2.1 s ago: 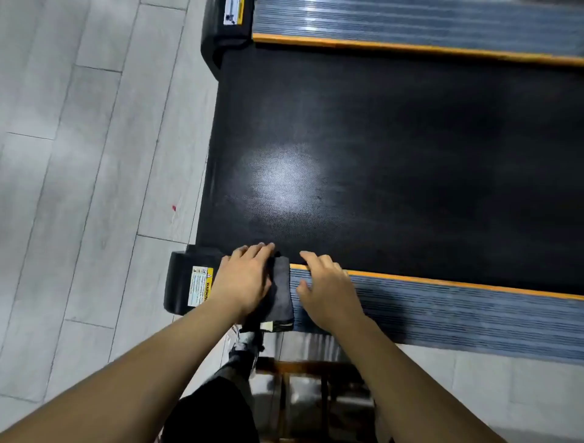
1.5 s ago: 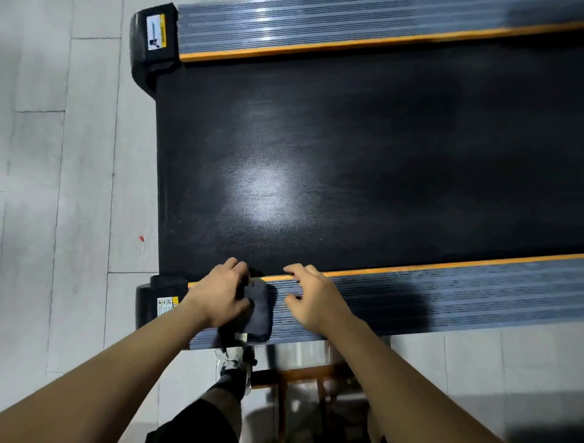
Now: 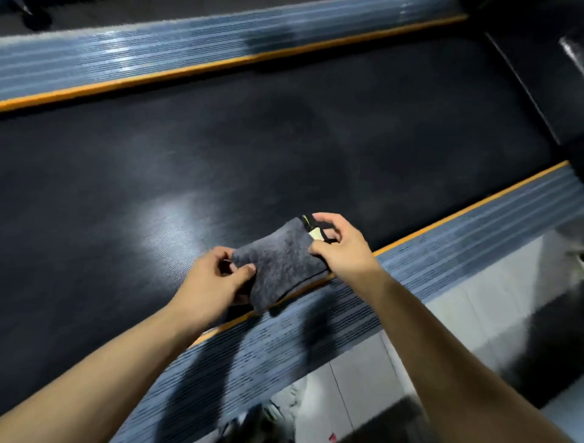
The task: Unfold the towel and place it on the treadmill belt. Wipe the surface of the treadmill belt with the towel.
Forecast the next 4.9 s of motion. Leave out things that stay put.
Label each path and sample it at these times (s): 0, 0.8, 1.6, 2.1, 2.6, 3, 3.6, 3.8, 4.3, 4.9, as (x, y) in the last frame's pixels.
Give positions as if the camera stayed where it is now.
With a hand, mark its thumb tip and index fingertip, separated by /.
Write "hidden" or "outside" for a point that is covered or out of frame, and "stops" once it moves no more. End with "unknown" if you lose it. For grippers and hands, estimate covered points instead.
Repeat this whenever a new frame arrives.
dark gray folded towel: (279, 261) (443, 177) (444, 119) (449, 103) (484, 49) (467, 34) (478, 46) (444, 38) (449, 61) (465, 64)
left hand: (251, 268)/(249, 264) (426, 169)/(417, 161) (428, 106)/(418, 103) (435, 80)/(427, 74) (428, 76)/(433, 61) (428, 77)/(435, 61) (427, 78)/(431, 62) (426, 77)/(430, 64) (425, 78)/(424, 65) (428, 77)/(430, 61)
right hand: (310, 245)/(311, 217) (470, 172)/(478, 162) (468, 120)/(470, 99) (451, 110)/(455, 90) (485, 53)/(495, 46) (465, 45)/(471, 30) (473, 56)/(483, 43) (444, 51)/(447, 33) (446, 75)/(451, 58) (459, 75)/(470, 60)

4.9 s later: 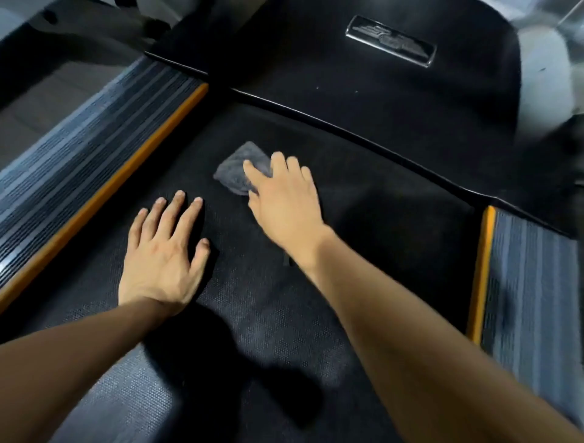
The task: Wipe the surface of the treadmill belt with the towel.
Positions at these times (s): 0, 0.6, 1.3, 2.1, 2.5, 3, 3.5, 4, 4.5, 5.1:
dark gray folded towel: (247, 171) (254, 186) (430, 217) (413, 204) (337, 162) (248, 134) (200, 153) (187, 221) (310, 224) (302, 252)
left hand: (203, 240)/(193, 201) (204, 242)/(194, 203) (222, 360)/(216, 302) (227, 354)/(218, 299) (227, 354)/(218, 298) (228, 355)/(218, 298) (229, 356)/(218, 298) (228, 354)/(219, 301) (161, 424)/(141, 365) (160, 417)/(140, 358)
right hand: (252, 194)/(250, 159) (262, 220)/(265, 187) (422, 242)/(441, 210) (405, 223)/(415, 193) (338, 181)/(339, 153) (261, 154)/(252, 128) (218, 174)/(202, 149) (213, 249)/(192, 218) (312, 254)/(321, 217) (308, 285)/(316, 247)

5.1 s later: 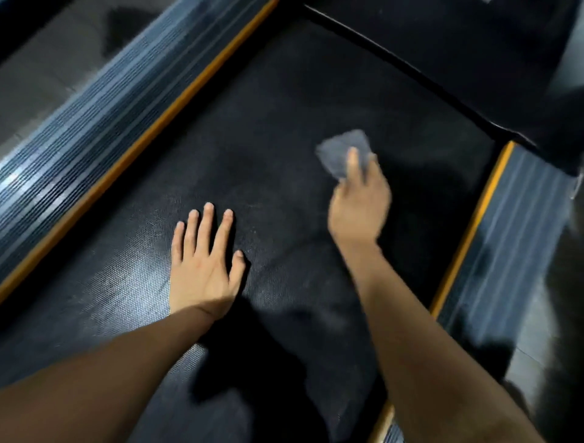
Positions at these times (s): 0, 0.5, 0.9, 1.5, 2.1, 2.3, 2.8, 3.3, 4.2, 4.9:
dark gray folded towel: (347, 156) (252, 170) (396, 190) (426, 145) (435, 139) (303, 194) (259, 229) (158, 182) (187, 142) (180, 227)
left hand: (237, 251)/(223, 213) (236, 252)/(222, 213) (236, 252)/(223, 212) (235, 251)/(222, 212) (235, 250)/(221, 212) (235, 251)/(223, 213) (188, 302)/(166, 264) (187, 300)/(162, 263) (188, 300)/(160, 264) (183, 298)/(139, 265)
right hand: (348, 183)/(359, 154) (267, 197)/(254, 163) (381, 211)/(399, 188) (424, 164)/(432, 141) (433, 160)/(442, 134) (314, 224)/(311, 190) (280, 255)/(266, 219) (183, 209)/(158, 175) (207, 160)/(189, 130) (212, 247)/(189, 220)

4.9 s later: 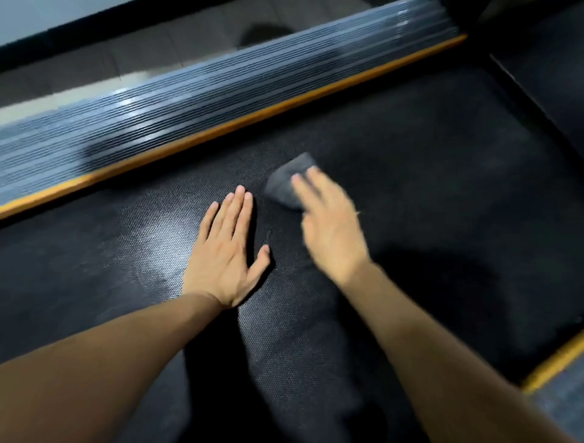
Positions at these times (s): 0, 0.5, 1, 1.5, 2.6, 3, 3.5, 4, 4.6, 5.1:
dark gray folded towel: (295, 183) (347, 196) (381, 210) (415, 234) (427, 278) (501, 274) (466, 300) (375, 353) (302, 324) (281, 163)
left hand: (264, 245)/(245, 196) (263, 239)/(245, 197) (255, 238)/(243, 198) (286, 349)/(281, 298) (289, 344)/(280, 294) (290, 346)/(281, 295) (291, 347)/(281, 295) (290, 347)/(281, 294) (233, 322)/(233, 273) (193, 285)/(194, 243)
right hand: (311, 214)/(305, 181) (356, 229)/(351, 196) (387, 238)/(387, 203) (423, 265)/(426, 229) (432, 310)/(432, 272) (501, 302)/(513, 265) (469, 335)/(474, 290) (394, 386)/(391, 347) (316, 353)/(308, 315) (291, 185)/(286, 151)

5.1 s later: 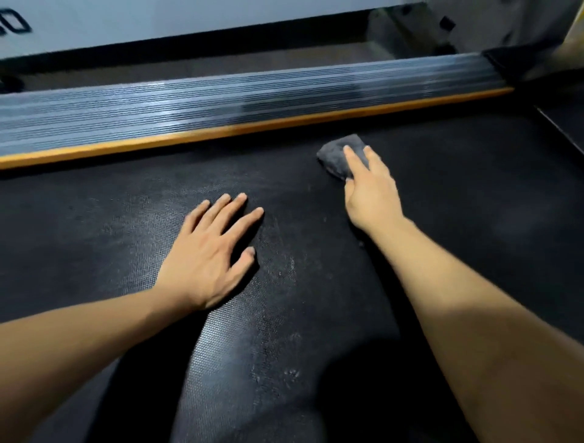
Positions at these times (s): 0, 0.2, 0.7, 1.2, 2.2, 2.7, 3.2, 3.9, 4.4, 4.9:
dark gray folded towel: (345, 157) (313, 147) (332, 150) (322, 177) (380, 205) (371, 240) (342, 296) (415, 309) (429, 335) (439, 357)
left hand: (251, 247)/(257, 209) (250, 247)/(257, 209) (248, 242)/(257, 208) (240, 242)/(243, 209) (231, 372)/(235, 313) (232, 373)/(237, 314) (232, 376)/(237, 315) outside/(246, 379) outside/(248, 377) outside/(247, 380)
right hand: (350, 179)/(351, 148) (317, 173)/(314, 145) (334, 177)/(335, 148) (330, 209)/(326, 179) (391, 234)/(393, 198) (380, 275)/(378, 237) (366, 336)/(356, 290) (415, 344)/(426, 302) (433, 373)/(451, 325) (446, 405)/(457, 344)

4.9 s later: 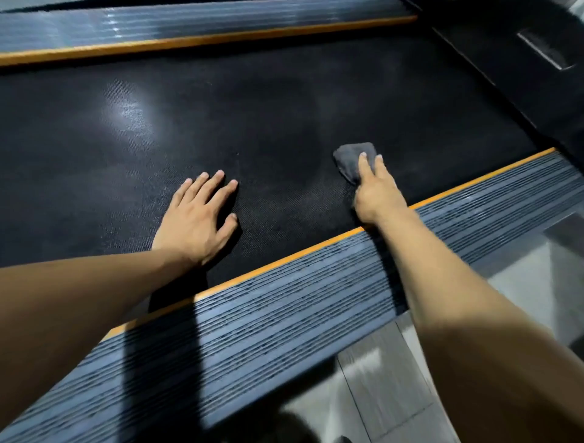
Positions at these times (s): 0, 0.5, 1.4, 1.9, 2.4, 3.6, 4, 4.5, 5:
dark gray folded towel: (357, 163) (254, 186) (205, 66) (210, 63) (218, 69) (221, 103) (248, 116) (221, 134) (225, 157)
left hand: (233, 214)/(232, 182) (224, 215)/(220, 188) (98, 147)/(95, 118) (98, 146)/(95, 117) (96, 145)/(93, 116) (96, 147)/(92, 119) stops
right hand: (363, 191)/(367, 153) (269, 213)/(260, 173) (210, 83)/(213, 59) (218, 81)/(220, 56) (223, 91)/(223, 63) (223, 125)/(228, 99) (253, 142)/(256, 114) (233, 164)/(233, 133) (239, 186)/(239, 154)

